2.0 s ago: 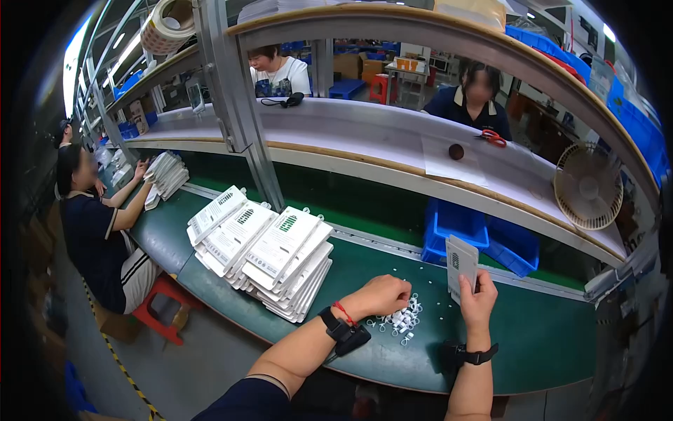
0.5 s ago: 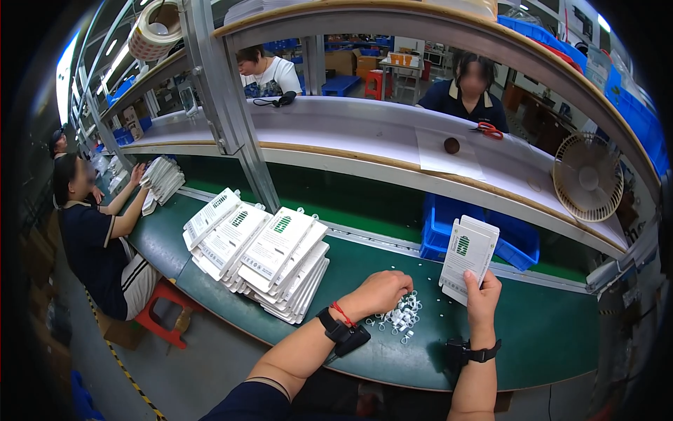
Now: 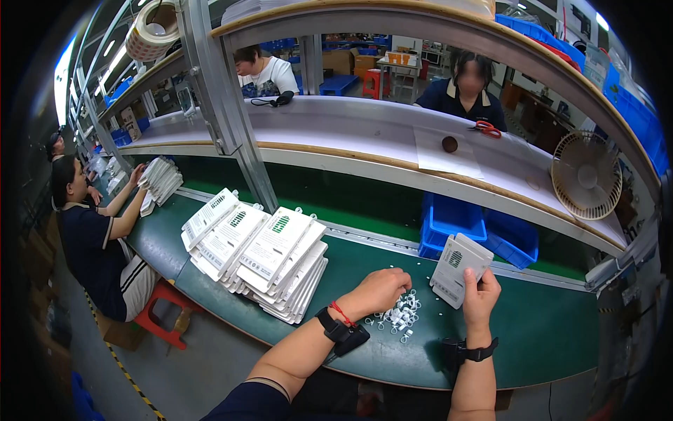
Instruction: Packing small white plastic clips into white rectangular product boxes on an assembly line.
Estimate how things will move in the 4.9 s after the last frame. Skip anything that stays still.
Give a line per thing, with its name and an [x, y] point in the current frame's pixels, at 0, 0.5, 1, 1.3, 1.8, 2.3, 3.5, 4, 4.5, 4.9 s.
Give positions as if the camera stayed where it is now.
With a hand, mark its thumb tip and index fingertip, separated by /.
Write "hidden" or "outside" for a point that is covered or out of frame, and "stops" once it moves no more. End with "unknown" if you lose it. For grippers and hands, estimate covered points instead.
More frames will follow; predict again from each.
white product box with green battery logo: [461, 270] [455, 267] [445, 269] [446, 273] [434, 279] [457, 272] [478, 278] [484, 305] [446, 287] [436, 254]
small white plastic clip: hidden hidden hidden hidden hidden hidden [402, 274] [407, 272] [396, 256] [391, 246]
left hand: [403, 290]/[405, 288] [403, 294]/[403, 291] [393, 286]/[395, 284] [390, 286]/[396, 283] [387, 283]/[396, 280] [391, 282]/[397, 280] [400, 275]/[407, 271] [405, 274]/[411, 270] [395, 260]/[399, 254] [387, 249]/[390, 243]
right hand: [466, 270]/[465, 264] [455, 278]/[458, 277] [443, 280]/[444, 272] [442, 280]/[442, 267] [429, 289]/[427, 279] [452, 288]/[454, 288] [474, 294]/[481, 286] [470, 322]/[474, 315] [440, 301]/[441, 290] [429, 262]/[426, 253]

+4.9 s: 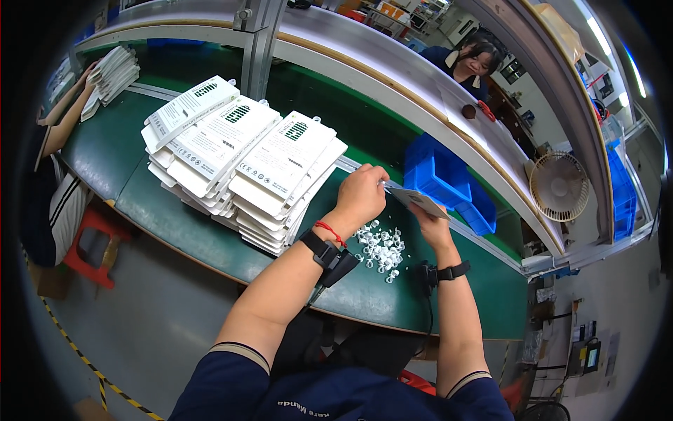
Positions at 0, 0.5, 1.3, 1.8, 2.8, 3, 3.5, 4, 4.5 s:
white product box with green battery logo: [419, 202] [426, 226] [423, 195] [419, 198] [418, 214] [418, 207] [438, 221] [450, 240] [450, 250]
left hand: [379, 185]/[383, 180] [377, 188]/[381, 183] [375, 196]/[380, 187] [369, 198]/[375, 190] [371, 190]/[375, 182] stops
right hand: [410, 207]/[408, 198] [420, 236]/[418, 227] [414, 206]/[412, 195] [411, 207]/[410, 197] [410, 227]/[408, 211] [410, 220]/[410, 204] [427, 233]/[430, 216] [437, 252]/[439, 241] [433, 261]/[434, 256]

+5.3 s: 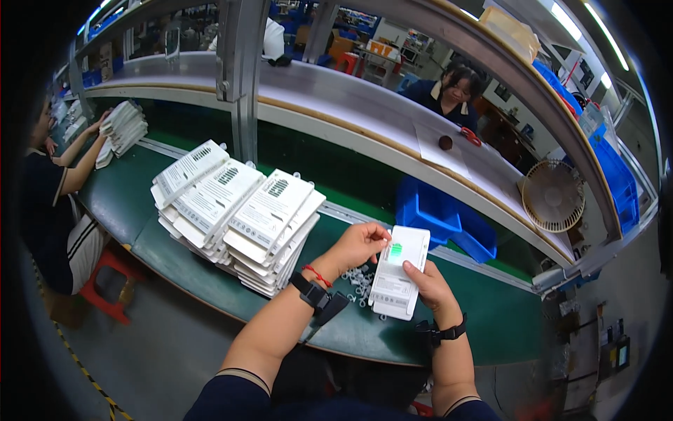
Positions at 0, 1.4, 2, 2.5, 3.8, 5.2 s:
white product box with green battery logo: [400, 272] [392, 284] [391, 286] [383, 284] [380, 293] [397, 294]
small white plastic clip: [386, 241] [389, 264] [387, 265] hidden hidden hidden
left hand: [387, 244]/[390, 241] [393, 268]/[395, 260] [389, 271]/[383, 267] [386, 263]/[383, 262] [381, 256]/[375, 256] [400, 271]/[392, 247]
right hand: [403, 266]/[394, 260] [395, 267]/[396, 266] [393, 268]/[394, 268] [393, 271]/[404, 243] [384, 280]/[384, 261] [411, 263]/[416, 258]

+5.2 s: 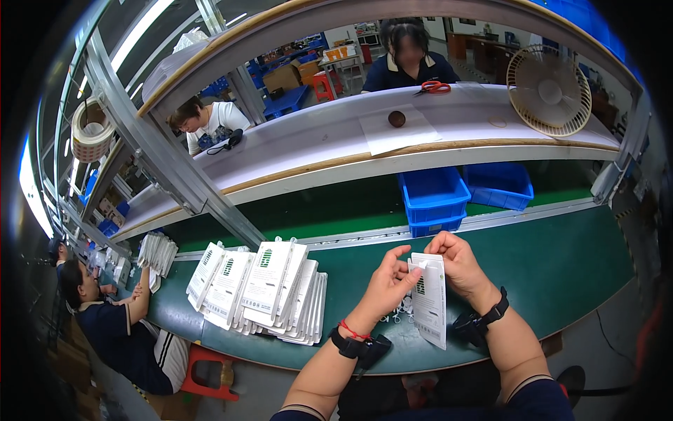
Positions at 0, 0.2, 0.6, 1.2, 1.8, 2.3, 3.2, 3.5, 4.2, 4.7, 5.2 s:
white product box with green battery logo: [428, 298] [421, 299] [405, 287] [391, 270] [394, 281] [397, 285] [402, 286] [387, 278] [398, 273] [408, 253] [403, 269]
left hand: [421, 273]/[409, 250] [421, 278]/[408, 249] [403, 264]/[390, 242] [379, 252]/[362, 237] [360, 270]/[409, 242] [383, 269]/[411, 250] [400, 279]/[418, 255] [378, 270]/[400, 242] [380, 258]/[404, 247] [399, 261]/[416, 266] [390, 259]/[408, 270]
right hand: [426, 261]/[432, 253] [428, 258]/[434, 252] [423, 258]/[421, 256] [415, 269]/[413, 276] [412, 283]/[414, 295] [422, 258]/[419, 247] [416, 264]/[420, 244] [416, 259]/[422, 267] [413, 277]/[402, 287] [422, 262]/[408, 267] [417, 272]/[410, 284]

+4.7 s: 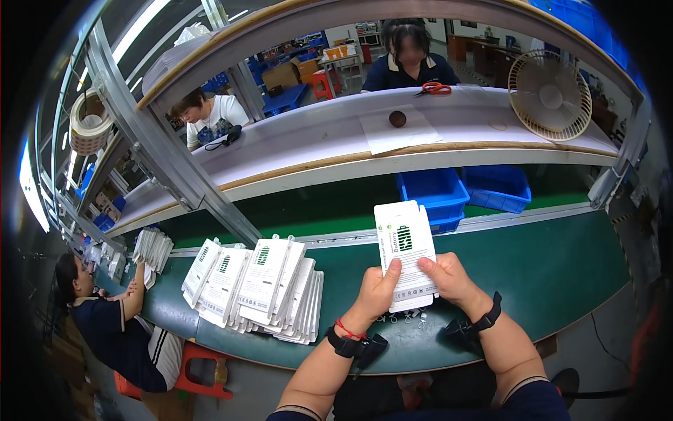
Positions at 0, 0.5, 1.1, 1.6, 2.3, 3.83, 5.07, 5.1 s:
white product box with green battery logo: [406, 254] [401, 269] [415, 278] [422, 260] [412, 251] [392, 266] stops
left hand: [397, 261]/[413, 267] [388, 259]/[405, 270] [409, 270]/[419, 277] [415, 276]/[422, 285] [407, 270]/[415, 272] [415, 283]/[383, 231] [411, 281]/[394, 240] [411, 280]/[395, 240]
right hand: [420, 262]/[406, 267] [415, 273]/[407, 284] [424, 255]/[412, 270] [437, 239]/[420, 250] [415, 267]/[406, 267] [416, 259]/[408, 262] [413, 268]/[406, 247] [413, 268]/[406, 247]

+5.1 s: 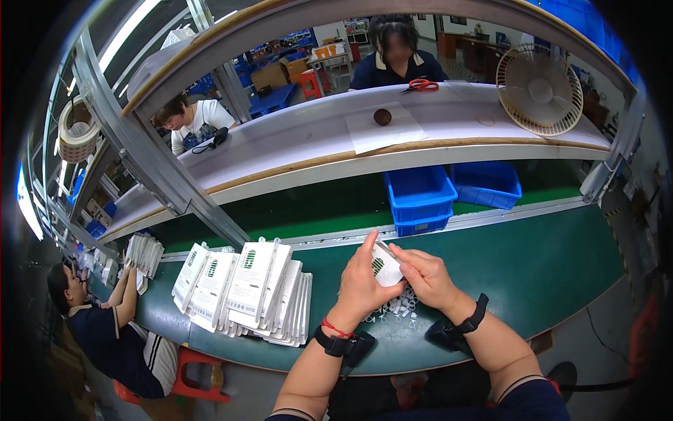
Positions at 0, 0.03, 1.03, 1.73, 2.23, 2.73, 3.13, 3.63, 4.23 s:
white product box with green battery logo: [381, 269] [381, 269] [391, 266] [380, 261] [378, 260] [382, 255] [310, 278] [242, 278] [242, 278]
small white plastic clip: hidden hidden hidden hidden [408, 236] [377, 232] [342, 227] hidden hidden
left hand: [400, 280]/[381, 240] [400, 280]/[382, 239] [398, 291]/[384, 241] [386, 279]/[369, 234] [388, 279]/[366, 236] [396, 276]/[369, 231] [342, 293]/[289, 252] [325, 329]/[306, 320] [343, 350]/[328, 331]
right hand: [401, 268]/[393, 247] [401, 268]/[393, 246] [419, 247]/[418, 245] [413, 249]/[400, 238] [416, 247]/[413, 248] [413, 250]/[410, 237] [425, 232]/[421, 232] [412, 235]/[421, 239] [403, 234]/[411, 238]

